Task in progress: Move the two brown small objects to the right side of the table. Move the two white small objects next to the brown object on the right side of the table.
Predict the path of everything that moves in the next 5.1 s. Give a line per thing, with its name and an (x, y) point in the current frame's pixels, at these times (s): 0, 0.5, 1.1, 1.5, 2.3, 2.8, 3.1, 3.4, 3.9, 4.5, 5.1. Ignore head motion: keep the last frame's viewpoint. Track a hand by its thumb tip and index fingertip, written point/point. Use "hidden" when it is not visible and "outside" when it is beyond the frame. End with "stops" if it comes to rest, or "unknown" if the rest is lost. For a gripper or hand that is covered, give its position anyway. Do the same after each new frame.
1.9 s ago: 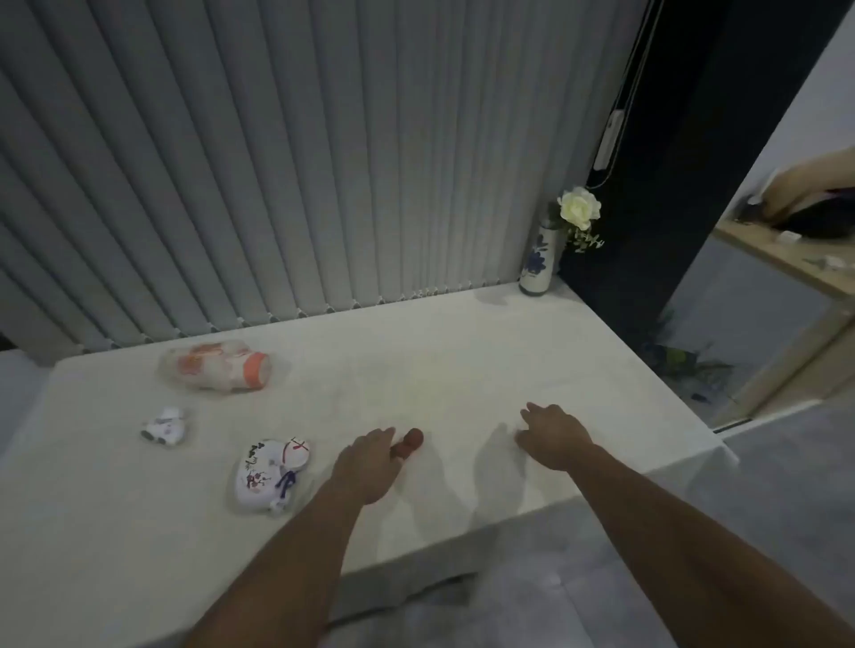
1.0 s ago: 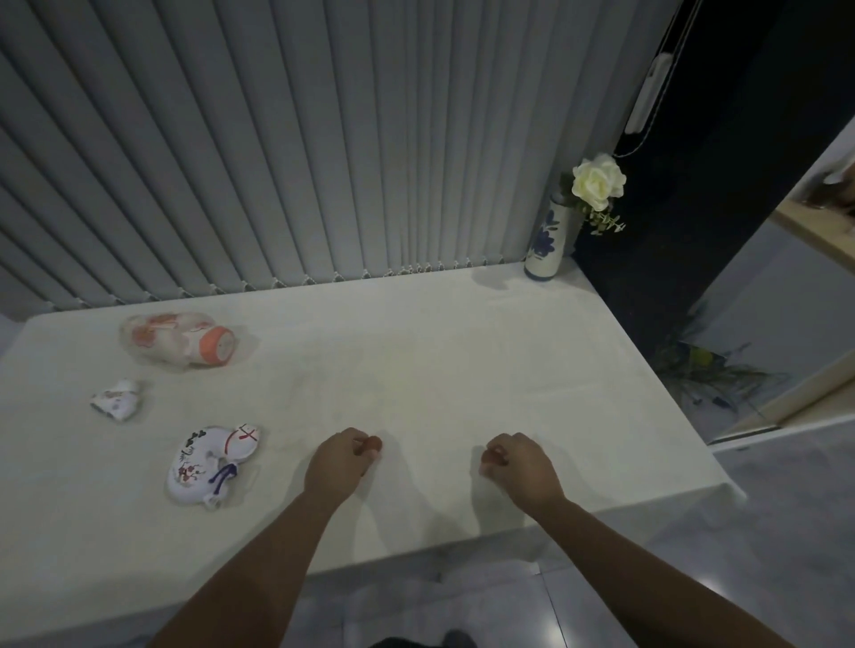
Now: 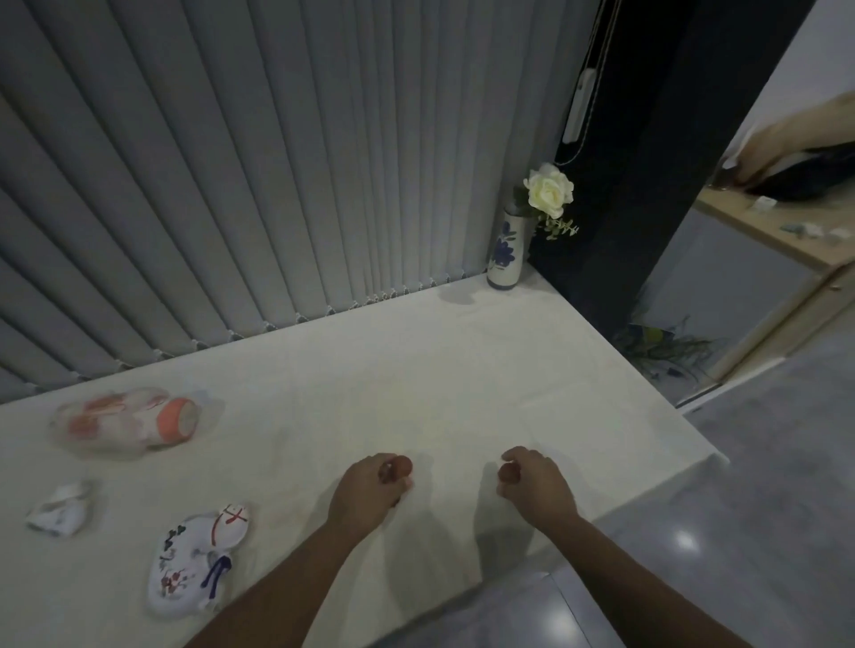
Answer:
small brown wooden figurine: (398, 468) (444, 404) (492, 363) (496, 368) stops
small brown wooden figurine: (509, 473) (521, 415) (521, 367) (520, 373) stops
larger white cat figurine with red and blue markings: (195, 560) (195, 560) (195, 560) (195, 560) (195, 560) (195, 560) (195, 560) (195, 560) (195, 560) (219, 553) (184, 563)
left hand: (410, 483)/(406, 472) (448, 421)/(450, 403) (495, 368)/(493, 349) (497, 372)/(496, 353) (490, 377)/(486, 348) (445, 380)/(433, 352) (367, 414)/(355, 382) (247, 466)/(232, 430) (116, 528)/(94, 498) (73, 506)/(33, 483) (69, 543)/(41, 512)
right hand: (501, 484)/(505, 459) (511, 423)/(516, 408) (518, 374)/(518, 363) (514, 379)/(518, 367) (516, 384)/(524, 358) (503, 381)/(516, 349) (427, 408)/(438, 372) (310, 464)/(323, 424) (154, 548)/(222, 489) (132, 582)/(229, 491) (119, 601)/(162, 495)

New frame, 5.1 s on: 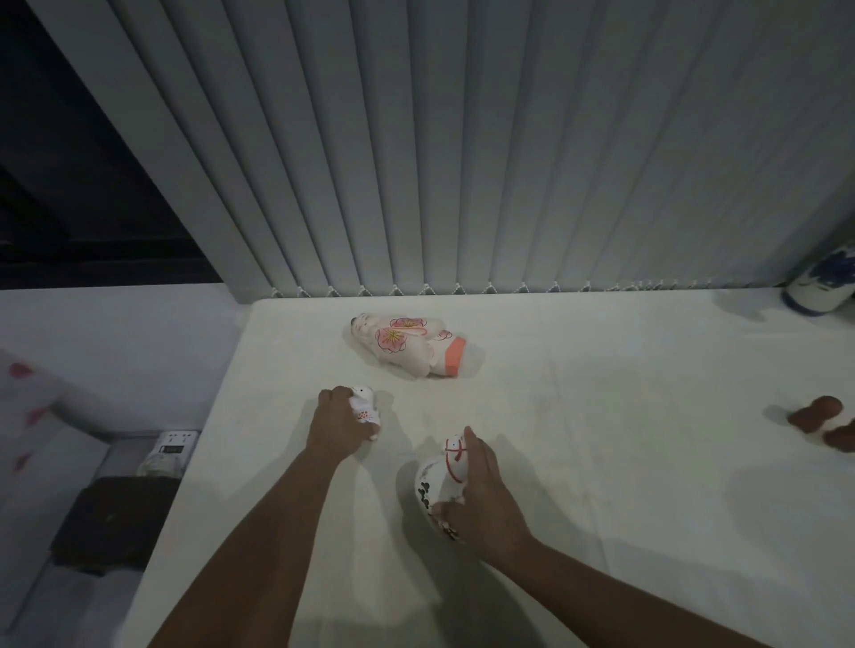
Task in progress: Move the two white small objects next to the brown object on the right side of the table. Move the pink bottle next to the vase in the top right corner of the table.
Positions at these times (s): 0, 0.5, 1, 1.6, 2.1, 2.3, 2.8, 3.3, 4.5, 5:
small white cat figurine: (363, 408) (362, 431) (405, 449) (588, 430) (684, 413) (685, 399) (690, 381) stops
larger white cat figurine with red and blue markings: (445, 488) (433, 492) (459, 500) (651, 458) (741, 421) (731, 410) (723, 396) (723, 396) (759, 405) (759, 405)
left hand: (376, 436)/(353, 401) (380, 457)/(360, 428) (414, 463)/(399, 446) (608, 449)/(590, 423) (695, 417)/(683, 409) (698, 403)/(684, 390) (702, 380)/(686, 377) (703, 380)/(691, 374) (487, 398)/(466, 378) (374, 383)/(357, 380)
right hand: (434, 508)/(466, 427) (428, 503)/(436, 446) (459, 499)/(468, 460) (683, 459)/(686, 434) (789, 415)/(779, 400) (775, 407)/(769, 389) (761, 389)/(757, 379) (764, 384)/(759, 373) (582, 398)/(571, 359) (438, 359)/(440, 333)

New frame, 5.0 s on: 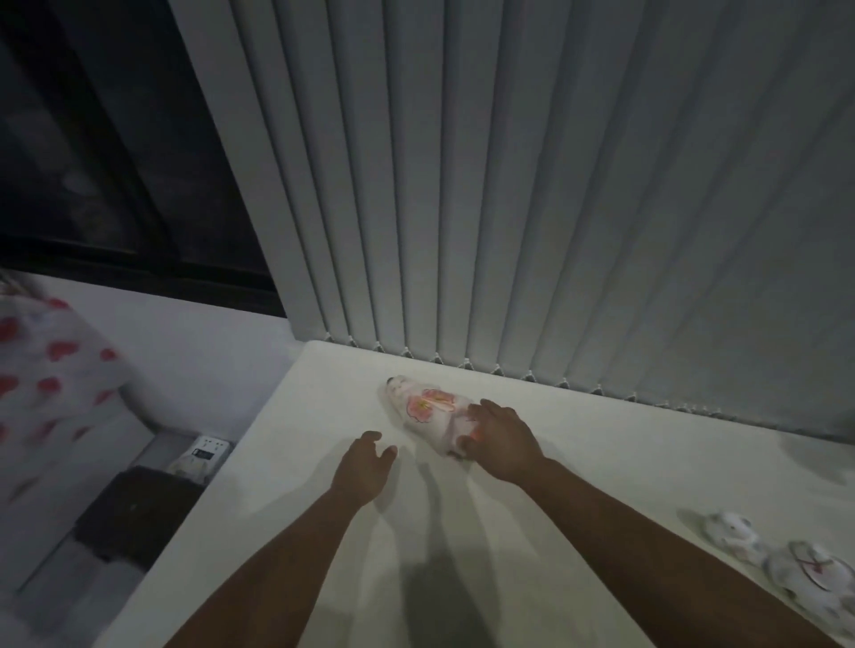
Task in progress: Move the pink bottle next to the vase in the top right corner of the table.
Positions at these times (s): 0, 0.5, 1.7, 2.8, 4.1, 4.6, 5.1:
pink doll-shaped bottle: (436, 415) (436, 419) (463, 418) (551, 454) (698, 466) (696, 458) (727, 431)
left hand: (393, 450)/(379, 441) (410, 397)/(411, 418) (450, 418)/(441, 385) (547, 465)/(557, 431) (693, 508)/(666, 431) (665, 491)/(662, 429) (693, 461)/(707, 400)
right hand: (459, 442)/(468, 415) (418, 417)/(440, 402) (465, 408)/(471, 391) (566, 465)/(562, 434) (714, 499)/(712, 444) (702, 488)/(712, 448) (720, 458)/(741, 423)

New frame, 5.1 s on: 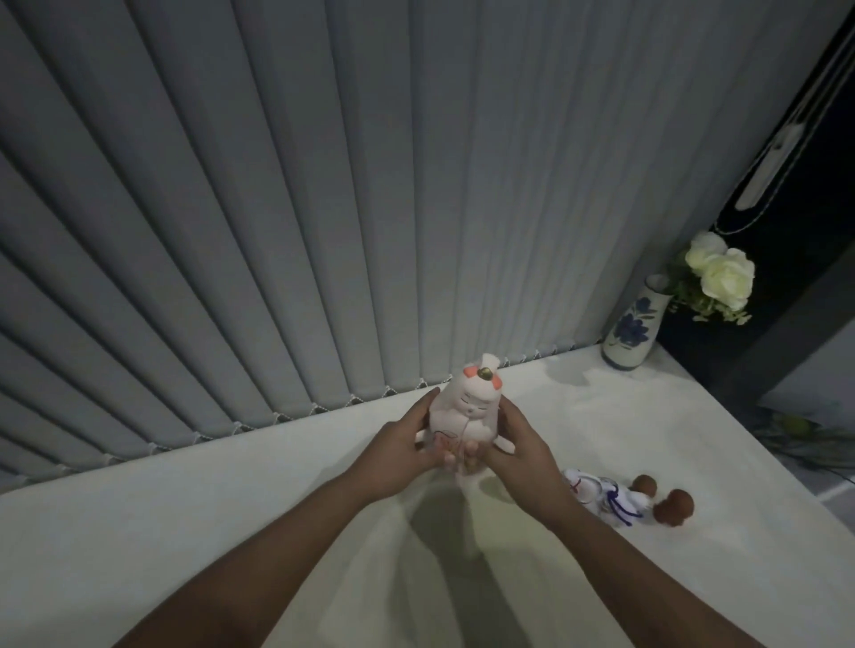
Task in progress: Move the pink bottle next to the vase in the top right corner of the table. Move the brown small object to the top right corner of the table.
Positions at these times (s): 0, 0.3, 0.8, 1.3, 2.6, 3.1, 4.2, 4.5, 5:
small brown wooden figurine: (644, 488) (644, 488) (644, 488) (644, 488) (644, 488) (644, 488) (664, 461) (675, 429) (669, 407)
small brown wooden figurine: (673, 508) (673, 508) (673, 508) (673, 508) (673, 508) (673, 508) (709, 478) (732, 439) (705, 404)
pink doll-shaped bottle: (465, 415) (507, 385) (583, 346) (601, 334) (595, 324) stops
left hand: (454, 453)/(448, 387) (495, 425)/(490, 360) (585, 379)/(572, 328) (611, 358)/(600, 315) (601, 353)/(580, 332) (667, 484)/(633, 453) (683, 466)/(679, 457) (690, 428)/(681, 419) (684, 406)/(675, 398)
right hand: (468, 445)/(478, 398) (517, 407)/(523, 365) (599, 359)/(600, 324) (613, 348)/(618, 313) (617, 350)/(620, 330) (687, 506)/(667, 468) (720, 499)/(713, 477) (734, 455)/(732, 431) (714, 416)/(709, 397)

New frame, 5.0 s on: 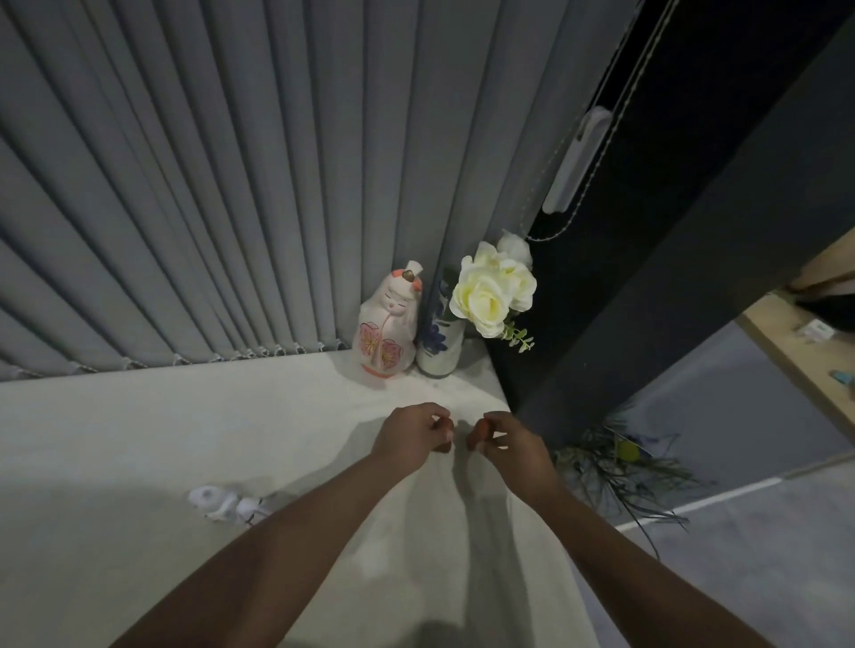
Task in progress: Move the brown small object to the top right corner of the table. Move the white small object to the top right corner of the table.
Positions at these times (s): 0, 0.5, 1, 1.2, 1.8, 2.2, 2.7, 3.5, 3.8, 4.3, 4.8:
small white cat figurine: (211, 501) (211, 501) (211, 501) (211, 501) (211, 501) (215, 504) (220, 507) (282, 427) (318, 388) (327, 381) (325, 383)
larger white cat figurine with red and blue markings: (252, 510) (252, 510) (252, 510) (252, 510) (252, 510) (252, 510) (245, 549) (313, 446) (348, 397) stops
left hand: (448, 434)/(449, 422) (456, 430)/(455, 415) (456, 431)/(458, 415) (458, 429)/(458, 413) (408, 429)/(408, 409) (235, 474)/(260, 454) (189, 533)/(212, 483) (266, 425)/(281, 405) (301, 384)/(318, 366) (311, 376)/(327, 358) (313, 385)/(329, 352)
right hand: (486, 448)/(483, 427) (482, 443)/(479, 417) (486, 440)/(480, 417) (489, 439)/(481, 413) (482, 471)/(478, 440) (362, 539)/(377, 487) (246, 558)/(290, 502) (334, 445)/(339, 425) (363, 401)/(371, 383) stops

